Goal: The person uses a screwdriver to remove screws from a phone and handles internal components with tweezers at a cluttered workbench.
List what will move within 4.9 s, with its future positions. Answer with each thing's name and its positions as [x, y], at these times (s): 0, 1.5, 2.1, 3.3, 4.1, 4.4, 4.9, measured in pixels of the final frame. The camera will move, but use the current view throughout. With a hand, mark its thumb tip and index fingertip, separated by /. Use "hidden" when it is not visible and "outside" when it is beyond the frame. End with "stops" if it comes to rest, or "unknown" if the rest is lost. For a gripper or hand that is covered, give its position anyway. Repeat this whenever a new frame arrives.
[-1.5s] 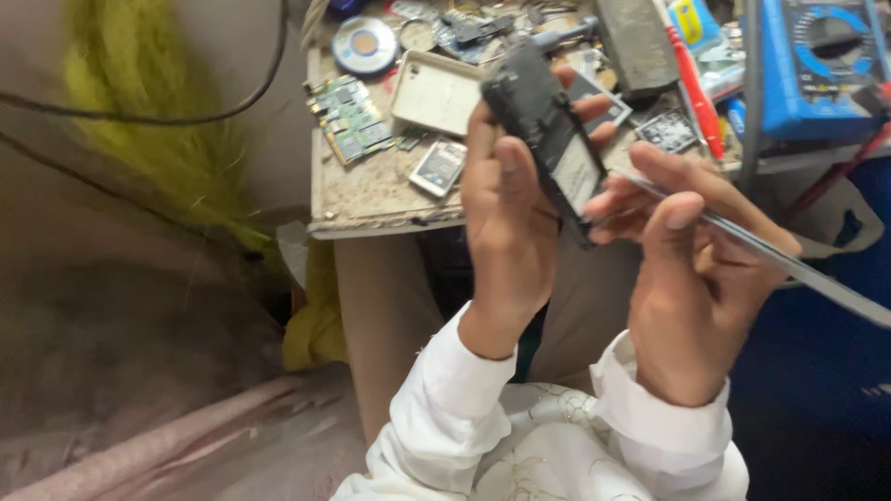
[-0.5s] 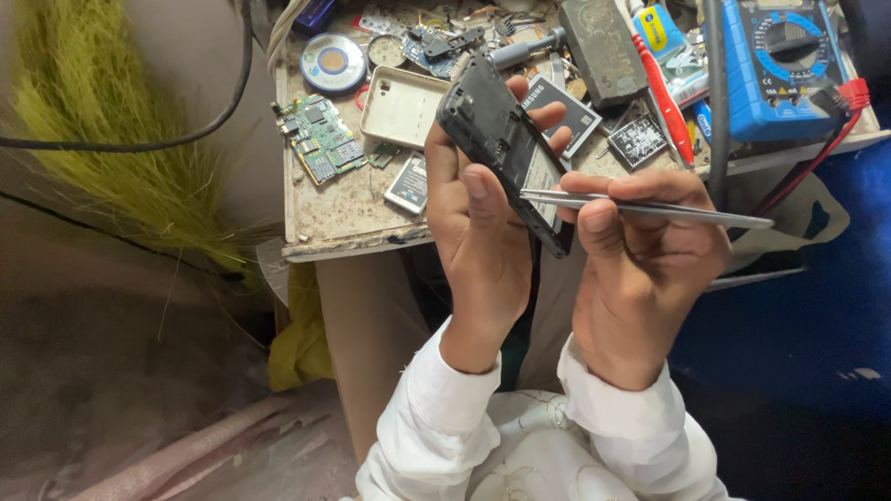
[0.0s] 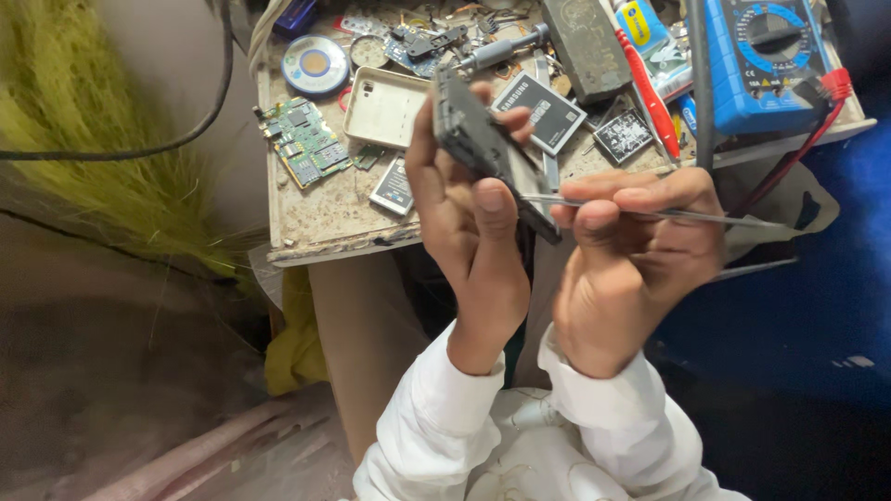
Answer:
black phone without back cover: [490, 153] [459, 158] [460, 158] [482, 153] [470, 160] [467, 158] [478, 152]
metal tweezers: [651, 212] [604, 197] [594, 212] [601, 190] [599, 187] [771, 169] [568, 149]
left hand: [482, 188]/[443, 110] [427, 188]/[426, 118] [433, 197]/[416, 118] [473, 185]/[430, 123] [437, 188]/[420, 123] [445, 183]/[416, 116] [487, 174]/[428, 109]
right hand: [581, 190]/[619, 204] [548, 194]/[579, 193] [545, 211]/[575, 207] [579, 181]/[589, 180] [569, 182]/[575, 182] [646, 149]/[627, 134] [512, 196]/[520, 185]

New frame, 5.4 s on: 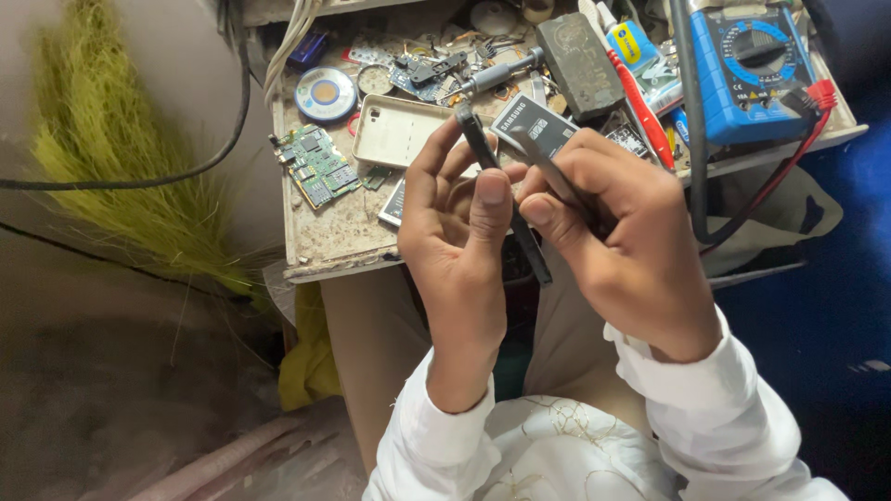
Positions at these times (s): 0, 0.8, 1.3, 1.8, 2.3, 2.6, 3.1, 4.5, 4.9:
black phone without back cover: [501, 184] [383, 193] [383, 192] [397, 196] [424, 193] [448, 192] [463, 188] [467, 189] [472, 189]
metal tweezers: [557, 181] [570, 81] [519, 105] stops
gray precision screwdriver: [496, 74] [496, 74] [479, 71] [471, 9] [658, 64] [576, 207] [575, 229] [563, 229] [566, 230]
left hand: [494, 178]/[458, 121] [299, 188]/[358, 127] [303, 183]/[371, 130] [313, 180]/[394, 122] [346, 170]/[421, 117] [377, 170]/[448, 122] [402, 164]/[469, 123] [432, 162]/[474, 132] [445, 162]/[474, 129]
right hand: [520, 202]/[535, 201] [586, 100]/[581, 73] [500, 74]/[495, 52] [491, 18]/outside [627, 69]/[637, 45] [564, 197]/[571, 188] [566, 217]/[563, 214] [558, 209]/[555, 221] [559, 202]/[555, 218]

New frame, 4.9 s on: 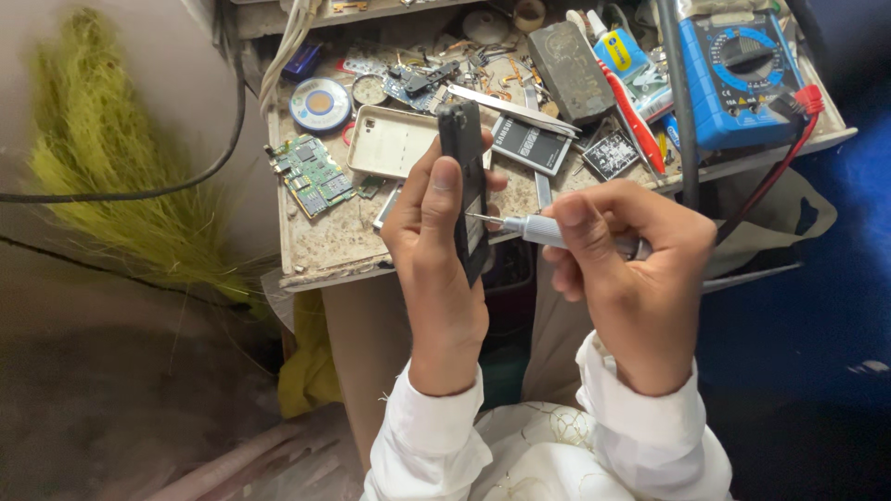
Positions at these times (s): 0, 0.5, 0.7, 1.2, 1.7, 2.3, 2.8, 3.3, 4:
black phone without back cover: [466, 192] [471, 190] [474, 190] [475, 190] [479, 190] [448, 188] [448, 187] [472, 184] [477, 192]
gray precision screwdriver: [560, 232] [562, 232] [574, 227] [577, 228] [609, 235] [604, 221] [581, 215] [580, 210] [593, 216]
left hand: [438, 165]/[468, 132] [453, 164]/[473, 126] [457, 167]/[471, 128] [461, 166]/[476, 129] [460, 163]/[475, 123] [388, 161]/[457, 125] [379, 162]/[457, 121] [433, 169]/[489, 139] [424, 162]/[493, 142]
right hand: [553, 204]/[549, 220] [540, 228]/[545, 204] [543, 232]/[550, 202] [544, 234]/[556, 185] [564, 251]/[575, 219] [565, 214]/[577, 198] [552, 203]/[565, 189] [562, 179]/[575, 205] [560, 202]/[570, 196]

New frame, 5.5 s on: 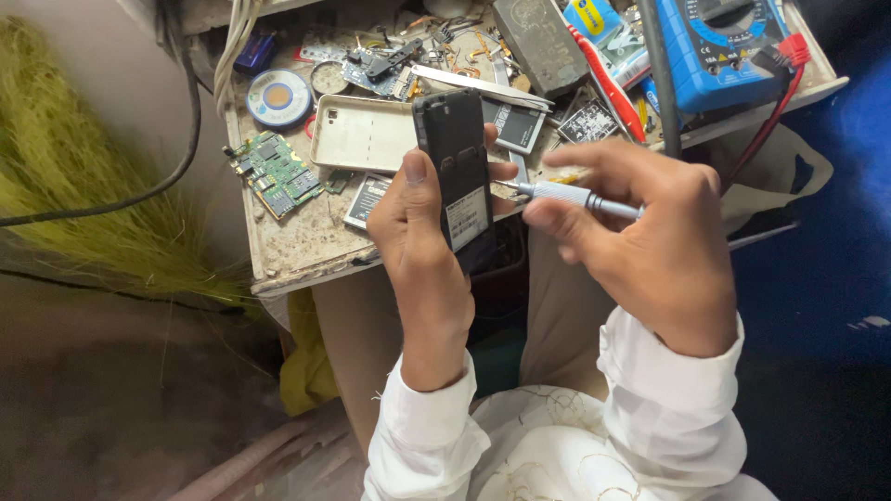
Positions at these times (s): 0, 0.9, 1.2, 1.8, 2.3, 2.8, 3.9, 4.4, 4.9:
left hand: [407, 158]/[473, 133] [405, 157]/[474, 131] [402, 158]/[470, 132] [395, 155]/[467, 131] [392, 155]/[456, 132] [398, 156]/[455, 129] [414, 154]/[471, 143] [419, 153]/[473, 141] [422, 156]/[478, 147]
right hand: [542, 201]/[553, 168] [531, 203]/[547, 151] [533, 186]/[547, 159] [528, 202]/[539, 167] [530, 202]/[536, 172] [540, 220]/[538, 187] [539, 188]/[552, 185] [534, 212]/[547, 187] [539, 211]/[549, 182]

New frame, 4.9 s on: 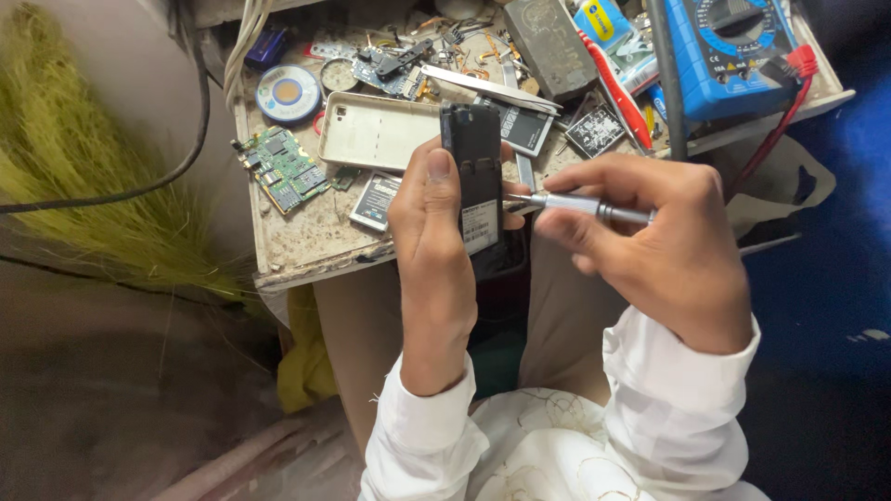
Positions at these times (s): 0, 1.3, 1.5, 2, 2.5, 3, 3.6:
black phone without back cover: [475, 191] [472, 191] [473, 190] [472, 185] [475, 191] [470, 189] [428, 177]
gray precision screwdriver: [579, 206] [582, 211] [583, 210] [583, 207] [581, 209] [590, 209] [621, 201]
left hand: [434, 152]/[488, 146] [429, 152]/[481, 134] [432, 154]/[483, 139] [431, 153]/[487, 143] [426, 148]/[482, 128] [420, 145]/[486, 133] [352, 151]/[435, 109]
right hand: [547, 211]/[557, 182] [548, 207]/[558, 188] [557, 193]/[562, 182] [551, 209]/[562, 181] [545, 215]/[553, 173] [553, 226]/[552, 191] [589, 210]/[597, 182]

